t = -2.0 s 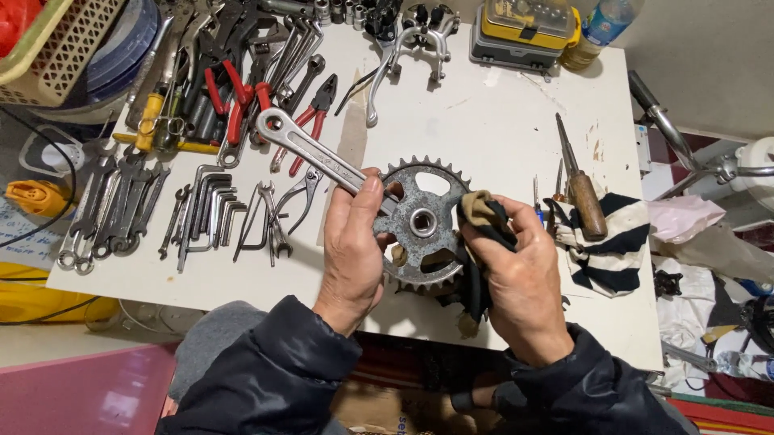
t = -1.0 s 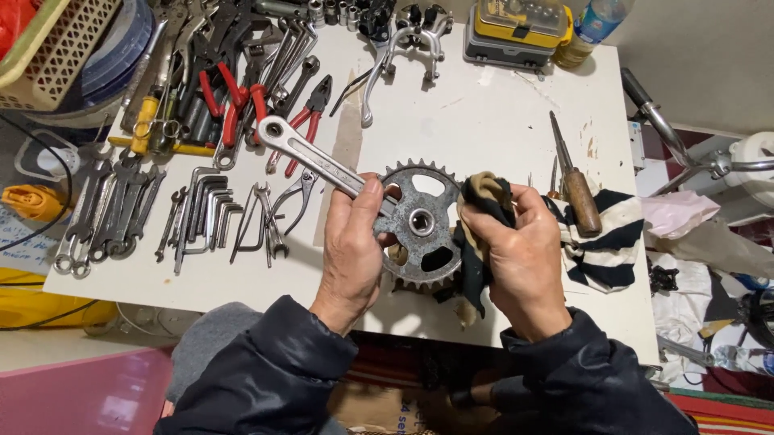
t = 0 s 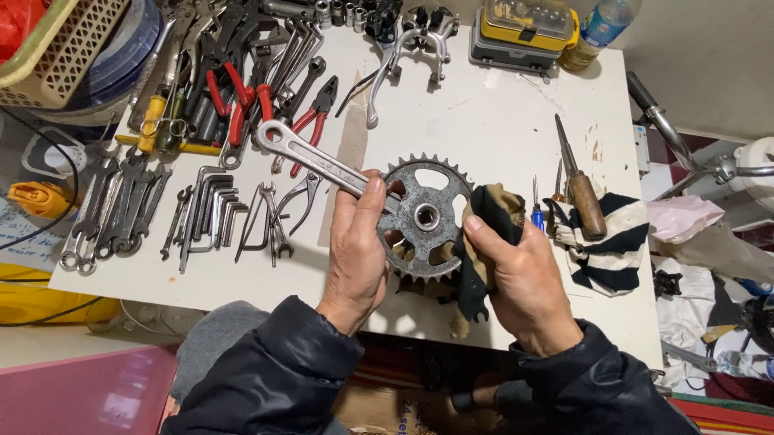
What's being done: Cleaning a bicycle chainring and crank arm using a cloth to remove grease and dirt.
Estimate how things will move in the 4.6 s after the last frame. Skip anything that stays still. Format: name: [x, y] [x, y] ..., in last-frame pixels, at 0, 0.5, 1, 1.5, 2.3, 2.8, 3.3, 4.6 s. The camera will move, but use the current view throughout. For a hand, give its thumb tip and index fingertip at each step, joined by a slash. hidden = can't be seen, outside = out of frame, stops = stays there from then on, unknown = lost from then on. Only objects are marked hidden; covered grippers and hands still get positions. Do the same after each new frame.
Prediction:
metal chainring with crank arm: [424, 216] [461, 209] [463, 230] [444, 235] [456, 236] [441, 196] [446, 203] [443, 186]
black and tan cloth: [486, 237] [520, 232] [519, 224] [518, 214] [503, 212] [525, 231] [485, 240] [475, 234]
left hand: [375, 191]/[380, 177] [253, 139]/[328, 131] [355, 196]/[368, 217] [432, 253]/[398, 279] [444, 251]/[411, 286] [430, 220]/[411, 259] [440, 227]/[411, 267] [374, 192]/[430, 254]
right hand: [467, 217]/[467, 217] [502, 206]/[515, 188] [504, 199]/[509, 171] [518, 176]/[509, 181] [485, 193]/[500, 169] [533, 195]/[539, 176] [477, 222]/[490, 180] [489, 184]/[480, 181]

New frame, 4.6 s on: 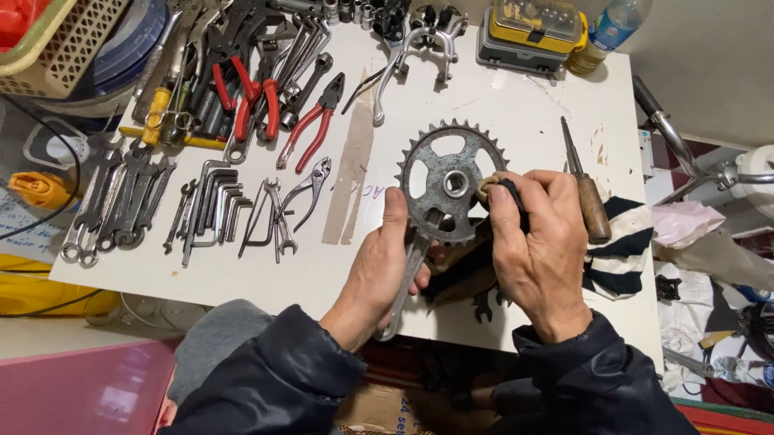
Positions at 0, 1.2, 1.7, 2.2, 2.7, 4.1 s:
black and tan cloth: [484, 236] [476, 250] [452, 240] [456, 261] [446, 252] [483, 250]
left hand: [384, 190]/[438, 255] [404, 194]/[448, 246] [396, 188]/[437, 242] [401, 185]/[438, 242] [393, 192]/[439, 243] [381, 191]/[439, 238]
right hand: [500, 186]/[490, 183] [497, 196]/[490, 191] [447, 212]/[440, 209] [464, 235]/[451, 238] [444, 237]/[437, 236] [505, 191]/[502, 186]

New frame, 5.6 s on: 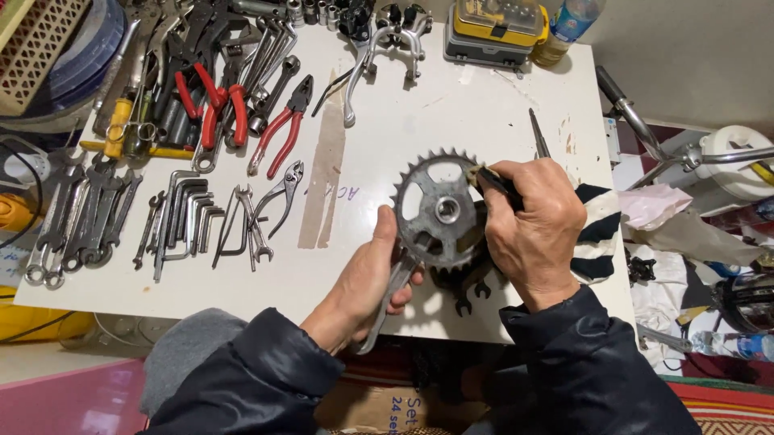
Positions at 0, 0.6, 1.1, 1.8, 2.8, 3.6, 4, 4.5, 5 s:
metal chainring with crank arm: [444, 210] [455, 226] [461, 227] [439, 230] [445, 194] [437, 194] [436, 193] [441, 187] [433, 204]
black and tan cloth: [481, 230] [475, 232] [481, 229] [453, 227] [421, 236] [445, 217] [443, 217] [424, 219] [430, 217]
left hand: [381, 205]/[431, 261] [400, 215]/[434, 275] [408, 216]/[442, 269] [407, 215]/[435, 265] [391, 199]/[427, 246] [387, 195]/[424, 242] [387, 195]/[424, 241] [394, 202]/[418, 250] [398, 210]/[421, 260]
right hand: [488, 173]/[484, 173] [477, 179]/[479, 178] [482, 173]/[478, 172] [454, 177]/[445, 172] [416, 217]/[413, 219] [445, 204]/[439, 202] [443, 205]/[437, 203] [417, 208]/[416, 207] [424, 188]/[422, 184]

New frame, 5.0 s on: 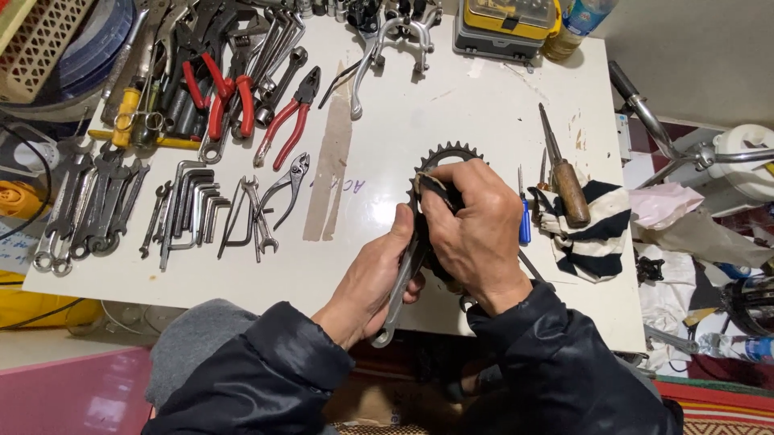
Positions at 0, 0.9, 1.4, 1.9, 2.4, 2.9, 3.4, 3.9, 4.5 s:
metal chainring with crank arm: [438, 199] [432, 212] [447, 182] [449, 181] [434, 212] [436, 212] [444, 222] [435, 209] [455, 205]
black and tan cloth: [435, 211] [447, 228] [423, 216] [425, 214] [450, 226] [449, 232] [463, 232] [448, 234] [496, 240]
right hand: [429, 182]/[428, 179] [446, 177]/[438, 166] [419, 204]/[410, 198] [418, 207]/[415, 205] [454, 170]/[444, 163] [450, 176]/[444, 172] [474, 163]/[472, 164] [444, 173]/[440, 175] [504, 181]/[507, 178]

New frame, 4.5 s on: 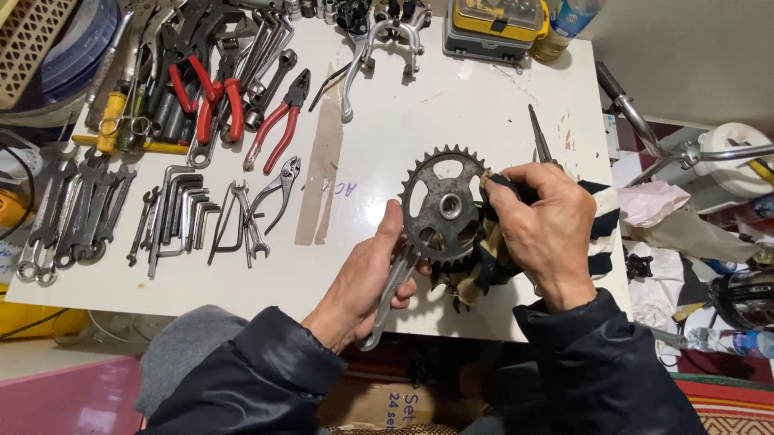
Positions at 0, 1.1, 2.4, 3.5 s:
metal chainring with crank arm: [446, 208] [434, 195] [437, 202] [404, 176]
black and tan cloth: [489, 242] [421, 239] [444, 259] [438, 240]
left hand: [393, 202]/[426, 258] [379, 194]/[430, 247] [384, 196]/[424, 247] [400, 199]/[408, 243]
right hand: [495, 183]/[497, 180] [411, 218]/[401, 226] [439, 245]/[431, 255] [446, 206]/[441, 204]

